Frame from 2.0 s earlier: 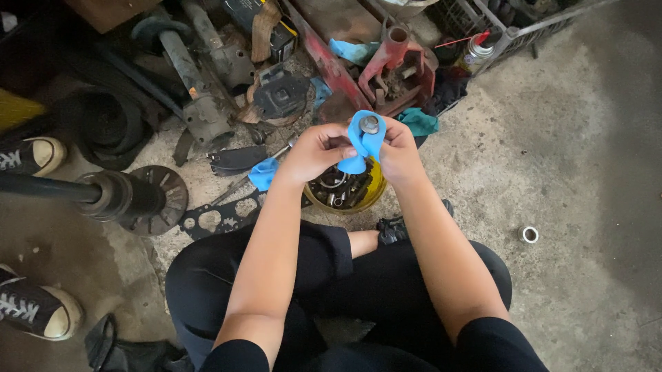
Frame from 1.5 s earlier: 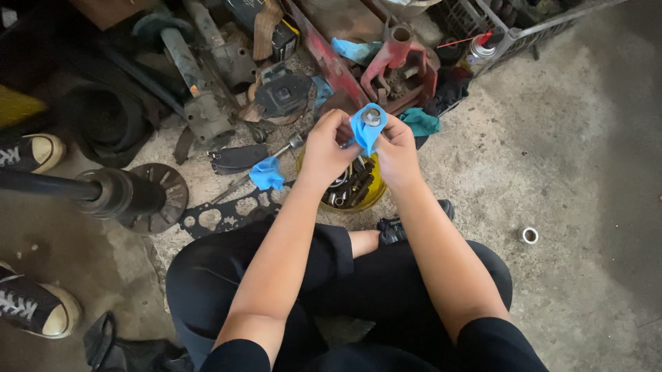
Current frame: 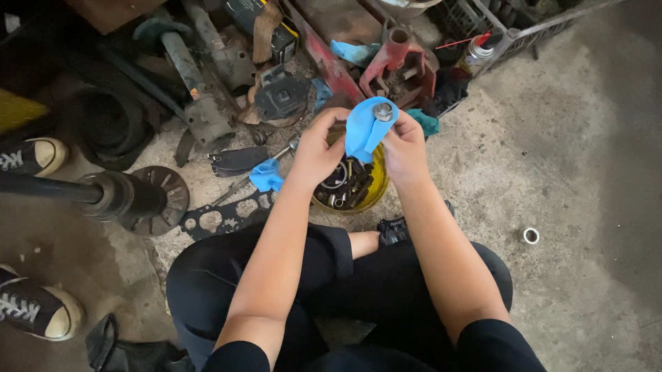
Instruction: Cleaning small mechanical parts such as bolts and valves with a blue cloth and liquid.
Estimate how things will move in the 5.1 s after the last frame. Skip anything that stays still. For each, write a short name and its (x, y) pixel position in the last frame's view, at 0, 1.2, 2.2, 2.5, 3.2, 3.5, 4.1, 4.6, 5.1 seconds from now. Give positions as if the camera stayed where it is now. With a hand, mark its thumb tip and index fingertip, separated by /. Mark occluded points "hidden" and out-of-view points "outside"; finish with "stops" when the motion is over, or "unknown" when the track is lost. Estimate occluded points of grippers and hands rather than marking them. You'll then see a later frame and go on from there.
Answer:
metal bolt: (382, 113) (369, 118) (369, 119) (371, 119) (369, 123) (370, 123) (369, 120) stops
blue cloth: (366, 130) (362, 132) (359, 137) (360, 137) (362, 145) (360, 144) (360, 138) stops
left hand: (349, 135)/(348, 114) (357, 143)/(349, 129) (360, 144)/(344, 133) (355, 145)/(352, 123) (355, 155)/(361, 140) (352, 153)/(360, 137) (355, 148)/(355, 122) stops
right hand: (376, 122)/(374, 113) (365, 128)/(361, 118) (365, 129)/(362, 115) (367, 127)/(363, 116) (368, 133)/(358, 121) (367, 135)/(362, 121) (366, 128)/(364, 115) stops

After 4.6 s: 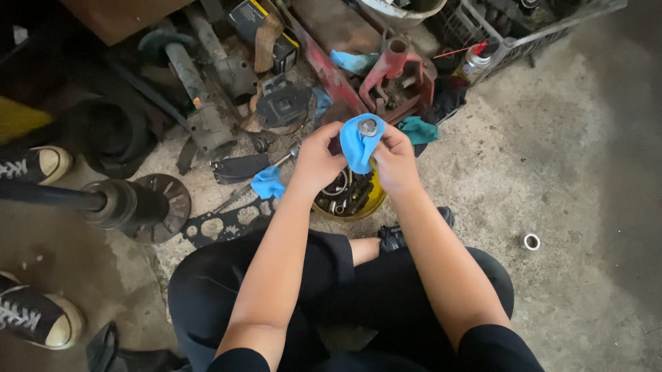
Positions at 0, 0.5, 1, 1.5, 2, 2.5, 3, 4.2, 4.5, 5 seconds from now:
left hand: (357, 155)/(355, 136) (357, 152)/(354, 132) (354, 154)/(358, 134) (351, 153)/(354, 136) (354, 148)/(346, 135) (351, 158)/(361, 153) (354, 148)/(346, 139) (350, 154)/(358, 144) (352, 150)/(348, 134) (349, 148)/(358, 135)

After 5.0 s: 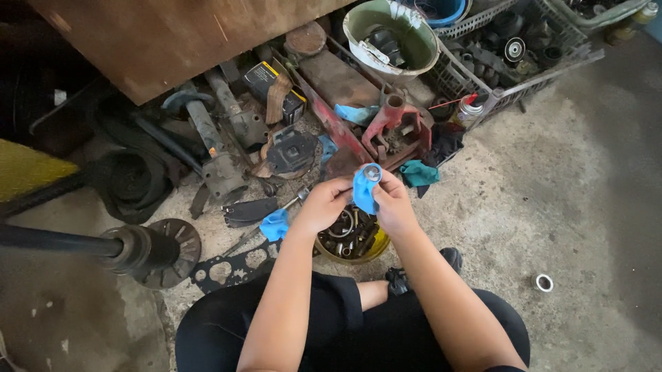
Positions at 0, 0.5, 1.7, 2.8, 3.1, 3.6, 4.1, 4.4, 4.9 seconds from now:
metal bolt: (371, 174) (366, 175) (368, 175) (375, 171) (381, 167) (371, 172) (367, 174) (370, 172) (359, 184)
blue cloth: (364, 191) (360, 188) (360, 189) (360, 184) (366, 179) (351, 184) (360, 183) (371, 174) (375, 172)
left hand: (354, 194)/(362, 182) (361, 200)/(355, 186) (357, 195)/(359, 186) (353, 187)/(358, 180) (359, 191)/(355, 184) (326, 172)/(326, 166) (339, 176)/(332, 161) (363, 188)/(357, 178) (358, 190)/(359, 175)
right hand: (371, 183)/(365, 170) (370, 184)/(362, 172) (370, 185)/(370, 171) (373, 183)/(373, 169) (379, 177)/(380, 163) (375, 181)/(371, 168) (370, 183)/(370, 170) (373, 181)/(376, 172) (378, 176)/(379, 164)

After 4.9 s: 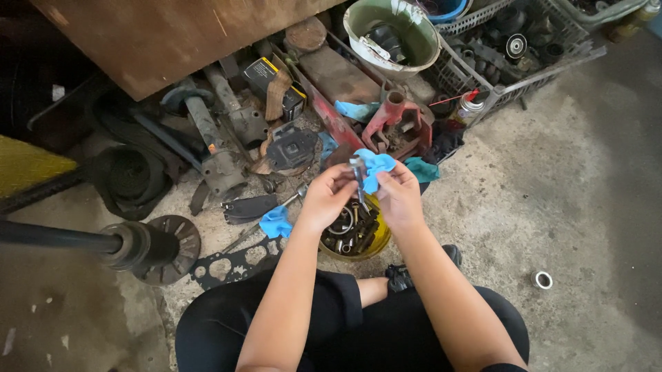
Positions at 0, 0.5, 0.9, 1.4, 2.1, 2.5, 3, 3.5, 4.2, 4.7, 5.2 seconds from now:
metal bolt: (359, 180) (348, 174) (350, 170) (353, 173) (352, 173) (352, 171) (348, 173) (350, 171) (352, 170) (354, 171) (350, 174)
left hand: (358, 186)/(359, 172) (347, 176)/(351, 170) (349, 181)/(349, 164) (345, 182)/(352, 166) (345, 183)/(351, 168) (336, 180)/(347, 165) (339, 182)/(345, 168) (342, 179)/(347, 166) (345, 178)/(348, 164) stops
right hand: (378, 172)/(379, 160) (401, 161)/(400, 145) (384, 166)/(383, 156) (372, 176)/(374, 169) stops

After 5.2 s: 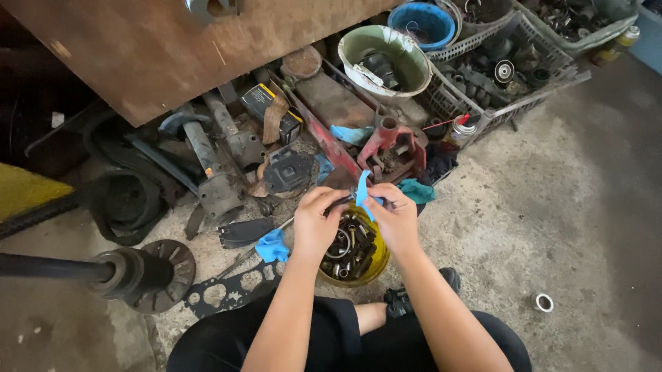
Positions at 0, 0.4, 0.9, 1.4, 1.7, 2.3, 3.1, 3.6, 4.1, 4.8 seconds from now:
blue cloth: (363, 193) (364, 194) (365, 204) (366, 203) (367, 204) (365, 198) (367, 201) (368, 195) (365, 200) (371, 214)
left hand: (344, 206)/(344, 193) (346, 208)/(345, 186) (343, 209)/(338, 190) (352, 216)/(349, 195) (352, 217)/(357, 208) (346, 214)/(342, 205) (347, 216)/(355, 205) (345, 207)/(343, 199) (350, 206)/(353, 199) (346, 209)/(349, 197)

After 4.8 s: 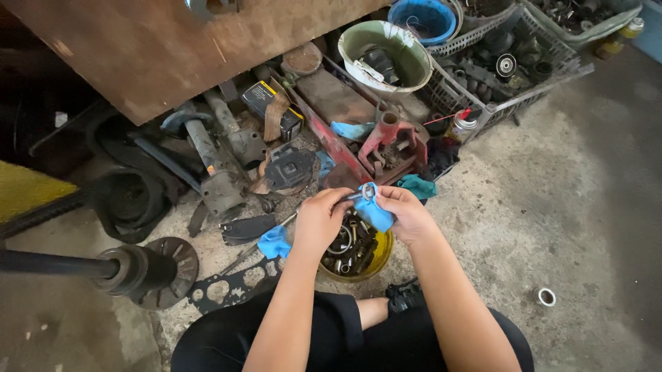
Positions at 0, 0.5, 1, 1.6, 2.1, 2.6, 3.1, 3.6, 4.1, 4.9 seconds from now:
blue cloth: (372, 210) (373, 211) (377, 203) (373, 186) (369, 190) (363, 192) (371, 188) (369, 190) (366, 188) (365, 185)
left hand: (347, 205)/(350, 192) (348, 207)/(349, 192) (347, 212)/(349, 200) (343, 200)/(342, 190) (351, 202)/(350, 196) (352, 203)/(351, 199) (356, 208)/(354, 204) stops
right hand: (377, 197)/(366, 192) (377, 199)/(367, 190) (379, 199)/(373, 194) (381, 184)/(376, 183) (367, 196)/(373, 176) (370, 191)/(377, 182) (374, 189)/(380, 185) (372, 190)/(375, 186) stops

